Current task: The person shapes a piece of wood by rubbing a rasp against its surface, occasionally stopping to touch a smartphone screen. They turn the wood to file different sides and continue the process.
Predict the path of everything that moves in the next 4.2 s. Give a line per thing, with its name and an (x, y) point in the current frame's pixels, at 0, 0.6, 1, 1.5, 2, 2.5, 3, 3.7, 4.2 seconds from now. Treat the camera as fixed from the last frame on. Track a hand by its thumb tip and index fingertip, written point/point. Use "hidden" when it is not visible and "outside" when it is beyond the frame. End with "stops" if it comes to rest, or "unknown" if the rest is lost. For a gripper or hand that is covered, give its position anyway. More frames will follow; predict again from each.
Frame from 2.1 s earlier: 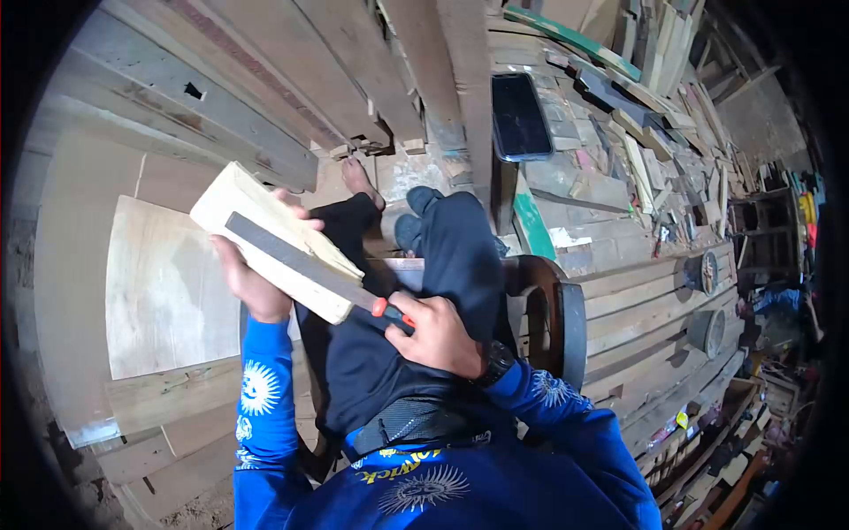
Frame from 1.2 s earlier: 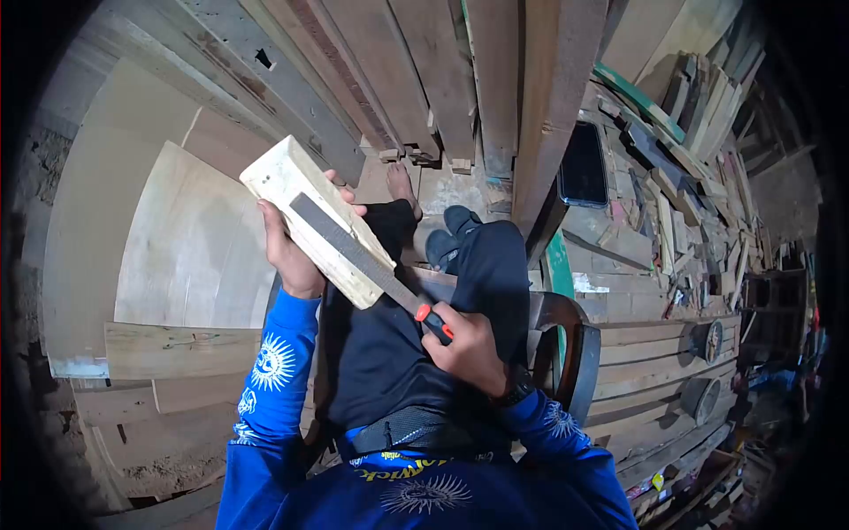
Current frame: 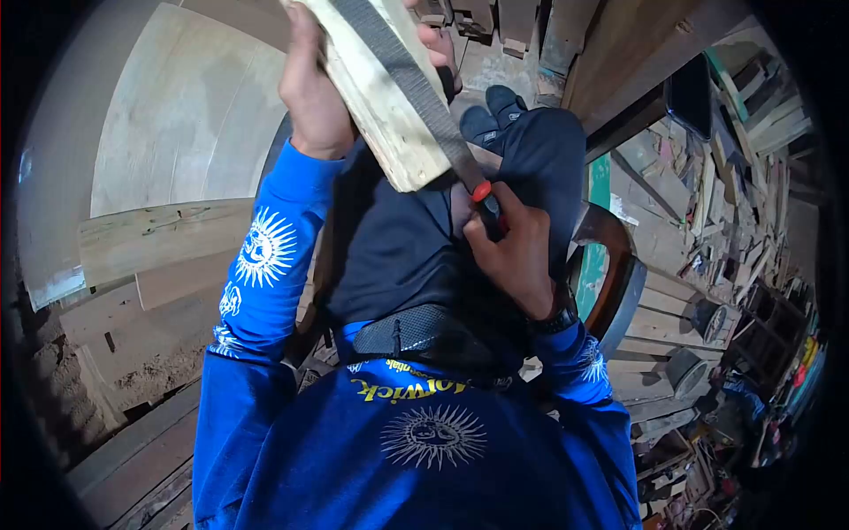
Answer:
pale wooden block: (375, 77) (363, 81) (363, 80) (367, 65) (323, 44) (355, 49) (318, 39) (314, 44) (406, 77)
metal rasp with red and black handle: (430, 110) (439, 121) (433, 122) (435, 101) (415, 122) (425, 107) (418, 120) (422, 115) (449, 105)
left hand: (286, 10)/outside (258, 10)/outside (255, 15)/outside (273, 5)/outside (236, 17)/outside (276, 0)/outside (244, 9)/outside (240, 11)/outside (426, 34)/(433, 22)

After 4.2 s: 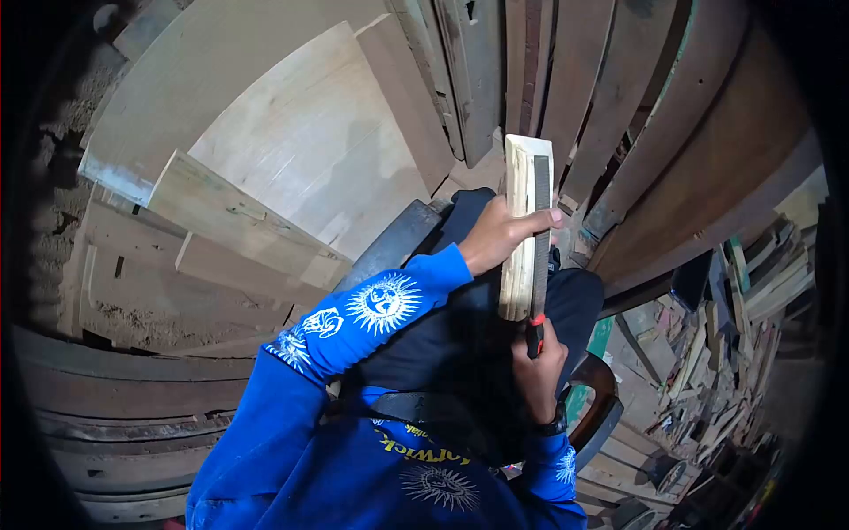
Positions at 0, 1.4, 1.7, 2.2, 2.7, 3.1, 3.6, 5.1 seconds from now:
pale wooden block: (525, 228) (515, 222) (512, 216) (527, 233) (515, 210) (511, 205) (523, 218) (528, 229)
metal rasp with red and black handle: (541, 257) (526, 256) (520, 253) (535, 248) (532, 247) (517, 255) (516, 252) (528, 254)
left hand: (556, 210)/(552, 195) (526, 169)/(552, 190) (526, 165)/(546, 183) (552, 196)/(560, 200) (528, 164)/(543, 173) (517, 155)/(542, 170) (528, 169)/(556, 183) (544, 183)/(559, 193)

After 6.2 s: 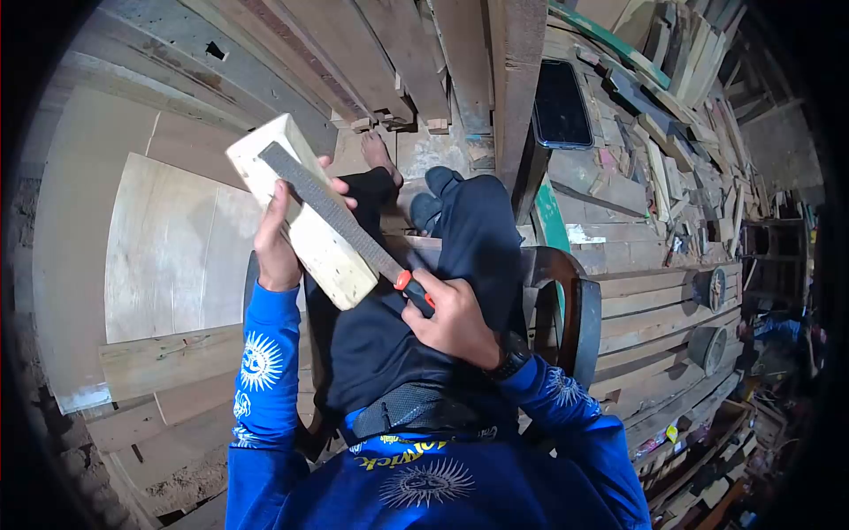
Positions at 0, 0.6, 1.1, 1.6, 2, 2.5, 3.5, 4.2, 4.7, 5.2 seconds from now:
pale wooden block: (305, 215) (286, 209) (277, 207) (281, 204) (274, 205) (274, 204) (266, 203) (293, 207) (276, 201) (313, 209)
metal rasp with red and black handle: (349, 228) (343, 243) (342, 245) (344, 243) (342, 246) (341, 249) (340, 248) (344, 243) (340, 245) (349, 242)
left hand: (268, 175)/(322, 154) (243, 174)/(296, 147) (233, 171)/(283, 149) (241, 169)/(291, 151) (236, 169)/(279, 147) (235, 168)/(281, 148) (220, 176)/(268, 147) (245, 181)/(281, 149) (231, 180)/(270, 149) (299, 179)/(313, 152)

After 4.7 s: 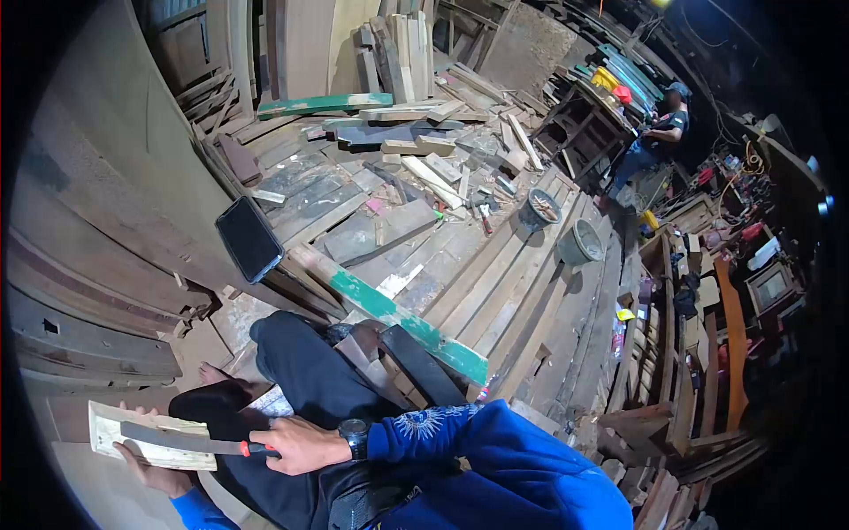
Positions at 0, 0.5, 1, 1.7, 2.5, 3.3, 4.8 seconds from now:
pale wooden block: (149, 437) (168, 430) (161, 431) (159, 433) (165, 435) (145, 441) (149, 440)
metal rasp with red and black handle: (199, 444) (200, 439) (199, 438) (197, 439) (192, 427) (196, 437) (199, 431)
left hand: (115, 438)/(122, 403) (145, 417)/(143, 391) (141, 422)/(140, 395) (141, 422)/(139, 395) (140, 422)/(144, 396) (112, 435)/(120, 409) (112, 452)/(119, 406)
right hand: (274, 457)/(260, 437) (264, 461)/(256, 443) (237, 278)/(244, 244) (232, 410)/(226, 394) (251, 443)/(244, 427) (261, 440)/(252, 430) (256, 433)/(249, 420)

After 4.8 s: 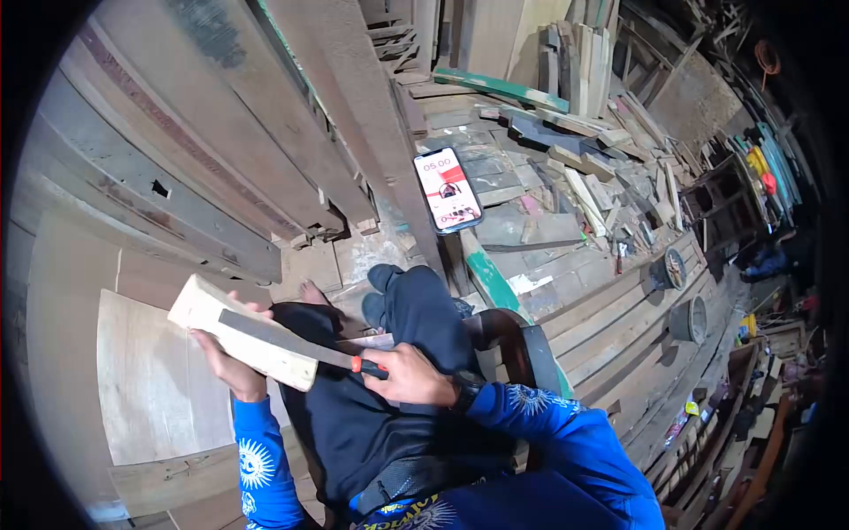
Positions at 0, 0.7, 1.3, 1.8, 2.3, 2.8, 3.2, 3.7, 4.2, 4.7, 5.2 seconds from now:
pale wooden block: (241, 335) (254, 335) (252, 336) (261, 336) (248, 334) (262, 334) (259, 335) (249, 335) (265, 337) stops
metal rasp with red and black handle: (305, 347) (307, 340) (309, 333) (313, 322) (308, 335) (312, 325) (311, 325) (307, 337) (308, 331) (309, 335) (313, 326)
left hand: (189, 331)/(222, 290) (201, 325)/(245, 289) (210, 319)/(244, 287) (214, 320)/(255, 297) (204, 323)/(239, 289) (217, 322)/(236, 291) (213, 322)/(245, 290) (203, 321)/(249, 288) (217, 320)/(261, 290) (208, 318)/(254, 290) (211, 318)/(249, 287)
right hand: (367, 372)/(365, 357) (364, 368)/(361, 353) (366, 366)/(364, 356) (363, 363)/(364, 352) (367, 371)/(355, 343) (363, 365)/(362, 349) (363, 365)/(364, 351) (363, 375)/(354, 349) (363, 368)/(363, 355) stops

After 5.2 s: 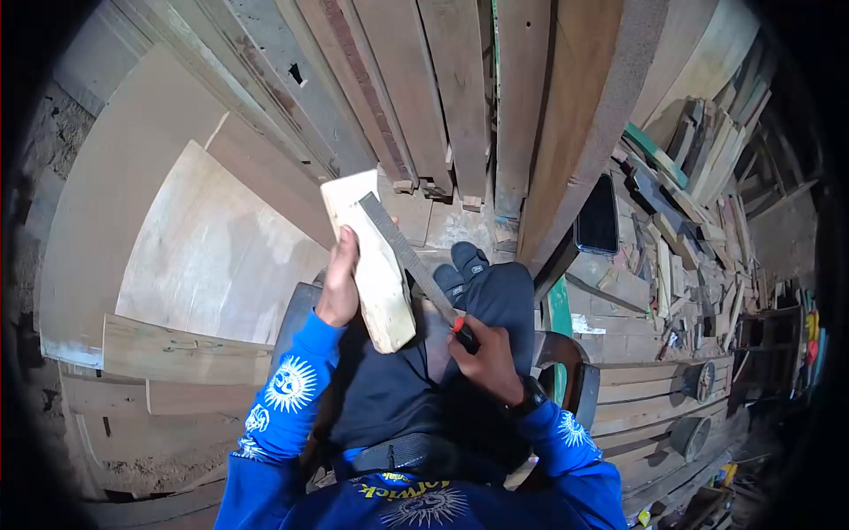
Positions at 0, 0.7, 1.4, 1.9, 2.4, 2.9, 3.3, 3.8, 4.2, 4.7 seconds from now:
pale wooden block: (371, 261) (372, 264) (362, 257) (354, 254) (367, 259) (361, 256) stops
metal rasp with red and black handle: (421, 274) (421, 273) (422, 273) (416, 277) (422, 274) (416, 277) (416, 278) (409, 285) stops
left hand: (331, 219)/(380, 207) (325, 220)/(378, 209) (322, 217)/(370, 204) (315, 214)/(365, 201) (318, 218)/(371, 206) (316, 214)/(377, 206) (319, 212)/(377, 207) (313, 209)/(373, 206) (311, 209)/(373, 205) (319, 208)/(371, 201)

